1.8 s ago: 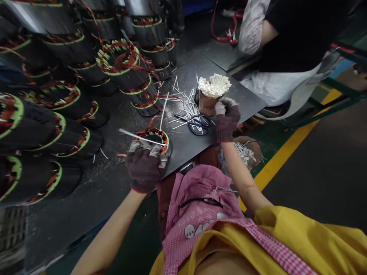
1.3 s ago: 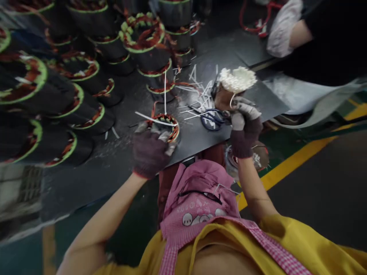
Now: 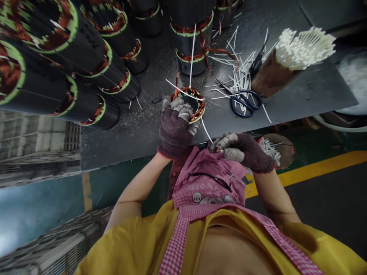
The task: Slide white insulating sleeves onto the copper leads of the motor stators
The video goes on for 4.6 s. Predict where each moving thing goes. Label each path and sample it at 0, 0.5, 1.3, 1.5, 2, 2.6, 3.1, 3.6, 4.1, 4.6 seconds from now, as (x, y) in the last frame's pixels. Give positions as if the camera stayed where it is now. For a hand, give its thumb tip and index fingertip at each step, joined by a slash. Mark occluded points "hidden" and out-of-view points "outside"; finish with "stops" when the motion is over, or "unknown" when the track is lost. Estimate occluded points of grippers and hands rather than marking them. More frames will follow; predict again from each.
white insulating sleeve: (206, 131) (209, 131) (203, 125) (196, 112) (200, 123) hidden hidden (196, 110) (211, 99) (211, 99)
left hand: (199, 123)/(194, 113) (198, 124)/(192, 118) (195, 124)/(191, 118) (194, 121)/(192, 114) (197, 118)/(196, 117) (197, 117)/(196, 117) (200, 118)/(196, 116) (198, 121)/(198, 115) (196, 112)/(197, 109) (189, 125)/(190, 118)
right hand: (222, 156)/(220, 154) (224, 158)/(223, 156) (211, 140)/(210, 139) (201, 130)/(201, 131) (203, 126)/(203, 128) (200, 119)/(199, 120) (194, 116)/(198, 118) (199, 126)/(199, 130) (239, 110)/(243, 110) (242, 103)/(249, 109)

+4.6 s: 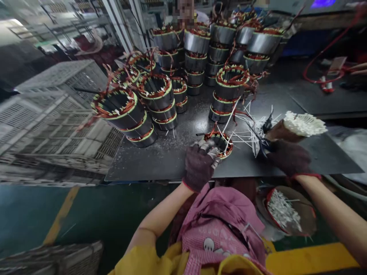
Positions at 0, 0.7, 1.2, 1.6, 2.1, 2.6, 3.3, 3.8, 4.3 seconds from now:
copper-wound motor stator: (217, 146) (218, 143) (217, 143) (217, 145) (220, 145) (216, 146) (216, 138) (169, 64) (173, 74)
dark-handled scissors: (261, 143) (269, 150) (257, 145) (259, 146) (260, 148) stops
left hand: (217, 157)/(219, 151) (224, 155)/(225, 149) (217, 155)/(220, 153) (212, 153)/(214, 152) (209, 152)/(210, 149) (209, 143)/(213, 136) (195, 128)/(194, 126) (191, 129)/(194, 127) unknown
right hand: (260, 148)/(267, 154) (264, 155)/(273, 151) (260, 152)/(263, 148) unknown

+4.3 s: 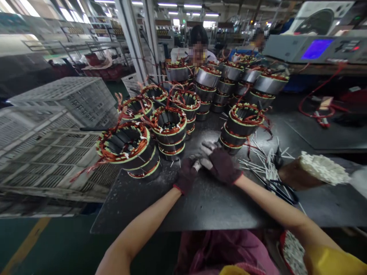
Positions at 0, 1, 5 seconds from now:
copper-wound motor stator: (245, 121) (245, 121) (241, 193)
right hand: (203, 158)/(199, 147) (253, 177)/(247, 168) unknown

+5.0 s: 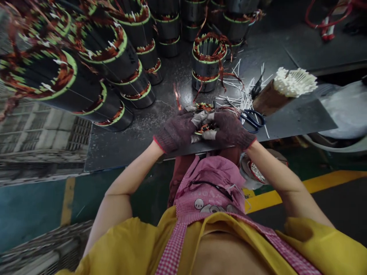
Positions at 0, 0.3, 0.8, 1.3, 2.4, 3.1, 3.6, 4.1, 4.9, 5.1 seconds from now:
white insulating sleeve: hidden hidden hidden (290, 98) (216, 133) (215, 132) hidden hidden (229, 106) (229, 106)
left hand: (203, 135)/(209, 117) (205, 134)/(210, 114) (207, 131)/(207, 117) (207, 130)/(205, 120) (208, 127)/(205, 118) (211, 127)/(210, 127) (211, 128)/(211, 126) (210, 130)/(209, 124) (207, 130)/(211, 122) (201, 126)/(208, 131)

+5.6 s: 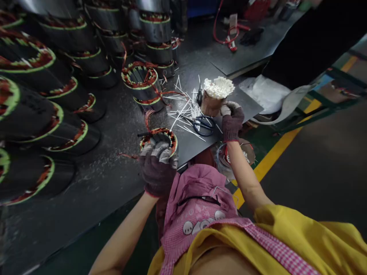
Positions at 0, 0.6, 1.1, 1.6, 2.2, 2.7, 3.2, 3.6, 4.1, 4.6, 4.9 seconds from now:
white insulating sleeve: hidden (215, 112) (174, 162) (165, 160) (167, 153) (174, 151) (180, 149) (148, 136) (150, 141) stops
white insulating sleeve: hidden hidden hidden hidden hidden hidden hidden hidden hidden (225, 99) (217, 107)
left hand: (174, 155)/(171, 153) (172, 156)/(170, 150) (164, 154)/(159, 155) (164, 155)/(159, 145) (164, 149)/(164, 151) (165, 149)/(164, 148) (169, 150)/(164, 145) (150, 145)/(143, 134) (165, 156)/(164, 150) (166, 157)/(166, 150) (171, 155)/(165, 147)
right hand: (222, 106)/(222, 104) (214, 118)/(214, 115) (194, 185)/(193, 179) (165, 163)/(167, 161) (166, 154)/(170, 157) (166, 150)/(166, 151) (187, 130)/(179, 133) (179, 144)/(178, 144) (223, 104)/(221, 101) (229, 98)/(224, 97) (220, 117)/(215, 114)

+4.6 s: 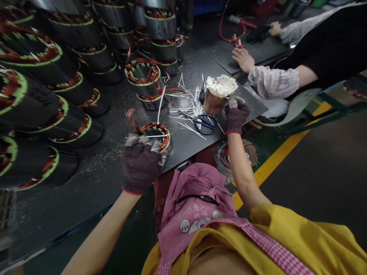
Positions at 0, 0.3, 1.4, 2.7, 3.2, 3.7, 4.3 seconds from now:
white insulating sleeve: (227, 98) (219, 106) (164, 156) (165, 155) (170, 150) (175, 146) hidden
left hand: (165, 154)/(165, 147) (170, 152)/(165, 144) (166, 155)/(162, 142) (163, 149)/(163, 148) (163, 151)/(162, 152) (166, 152)/(164, 148) (162, 146)/(161, 144)
right hand: (231, 97)/(226, 96) (220, 115)/(215, 113) (180, 182)/(180, 182) (167, 157)/(170, 159) (163, 154)/(168, 154) (168, 150)/(167, 144) (191, 125)/(192, 120)

